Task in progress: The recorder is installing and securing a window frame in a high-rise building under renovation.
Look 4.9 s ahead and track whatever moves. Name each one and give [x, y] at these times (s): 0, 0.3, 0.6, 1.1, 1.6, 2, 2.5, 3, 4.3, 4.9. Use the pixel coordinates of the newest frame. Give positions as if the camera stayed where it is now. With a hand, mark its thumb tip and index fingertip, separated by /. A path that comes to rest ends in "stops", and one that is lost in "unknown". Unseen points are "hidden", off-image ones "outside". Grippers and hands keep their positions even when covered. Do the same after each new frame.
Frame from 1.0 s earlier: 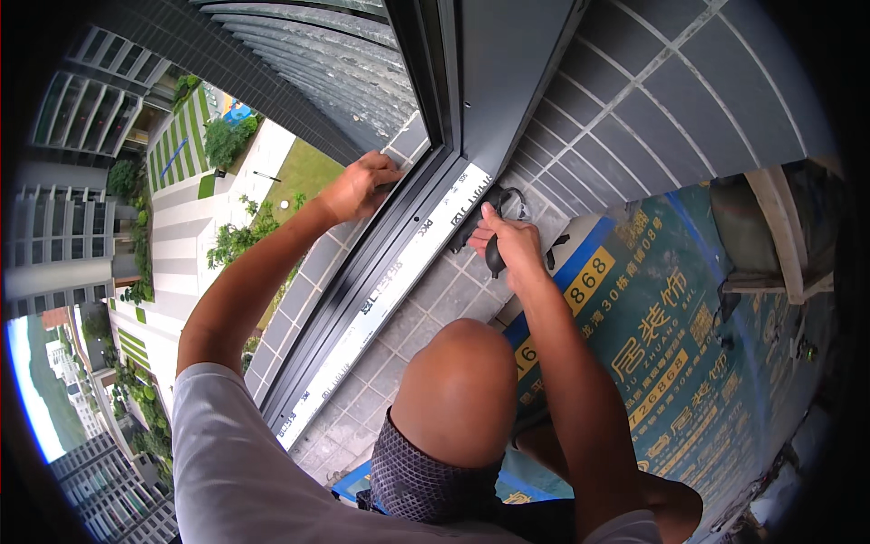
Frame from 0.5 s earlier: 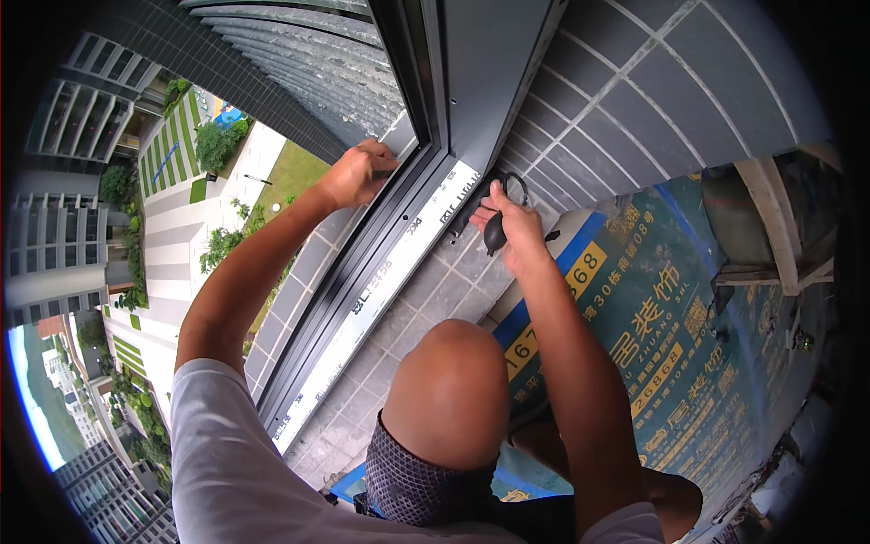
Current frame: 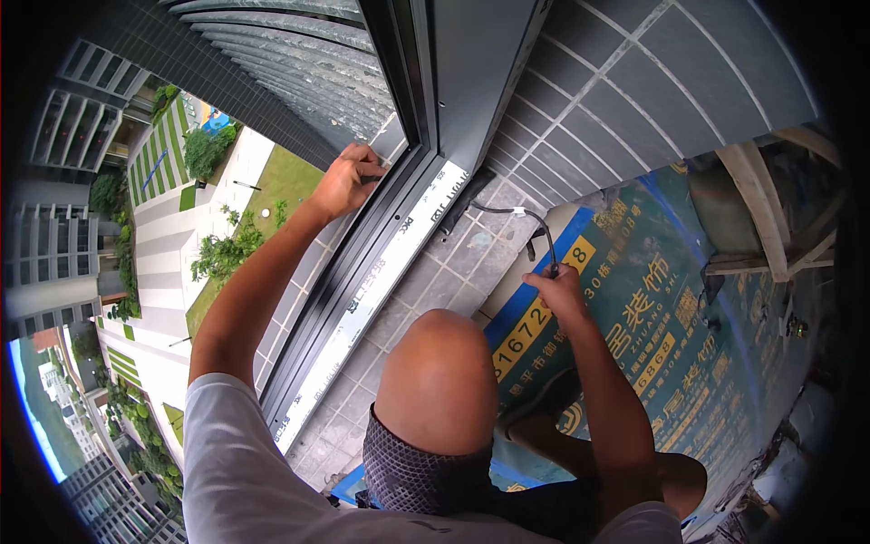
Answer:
black air wedge pump bulb with hose: [552, 271] [555, 280] [545, 288] [546, 286] [547, 275] [531, 272] [514, 273] stops
left hand: [373, 186]/[387, 173] [373, 186]/[385, 174] [371, 187]/[383, 174] [365, 185]/[369, 172] [422, 203]/[446, 180] [430, 197]/[454, 168] [435, 203]/[458, 170] unknown
right hand: [524, 273]/[543, 282] [541, 287]/[551, 293] [538, 293]/[546, 296] [541, 290]/[549, 291] [545, 286]/[549, 282] [526, 281]/[530, 276] [514, 279]/[517, 277] [514, 278]/[517, 279] [505, 281]/[507, 277] [508, 278]/[510, 278]

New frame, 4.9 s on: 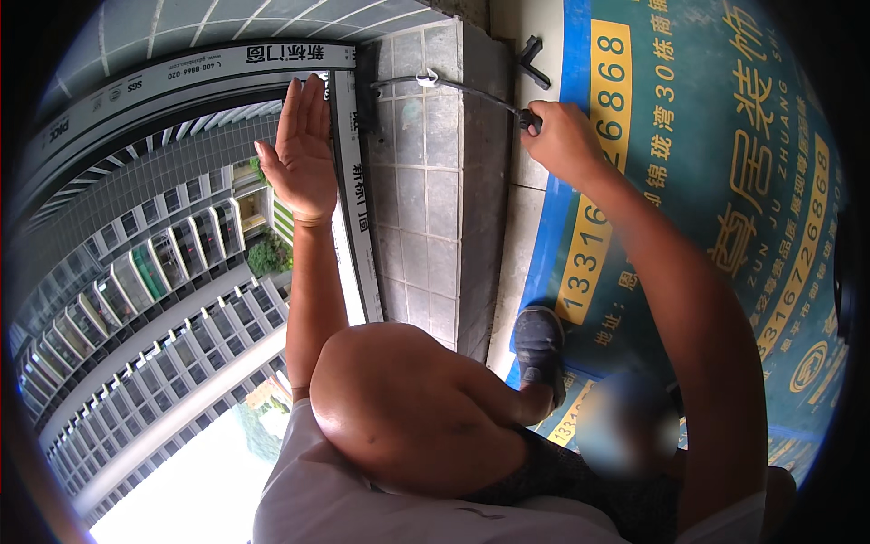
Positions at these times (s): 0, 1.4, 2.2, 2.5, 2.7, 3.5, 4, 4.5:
black air wedge pump bulb with hose: [529, 121] [521, 127] [525, 133] [522, 134] [524, 122] [516, 102] [545, 81] [524, 53]
left hand: [251, 143]/[298, 81] [249, 146]/[294, 81] [428, 104]/[428, 73] [433, 110]/[433, 90] [423, 116]/[423, 93] [418, 94]/[401, 90] [385, 115]/[339, 77] [362, 204]/[321, 176]
right hand: [529, 130]/[535, 128] [508, 135]/[523, 128] [502, 140]/[520, 132] [497, 142]/[517, 130] [501, 132]/[520, 117] [488, 112]/[512, 98] [533, 94]/[543, 73] [673, 172]/[666, 129]

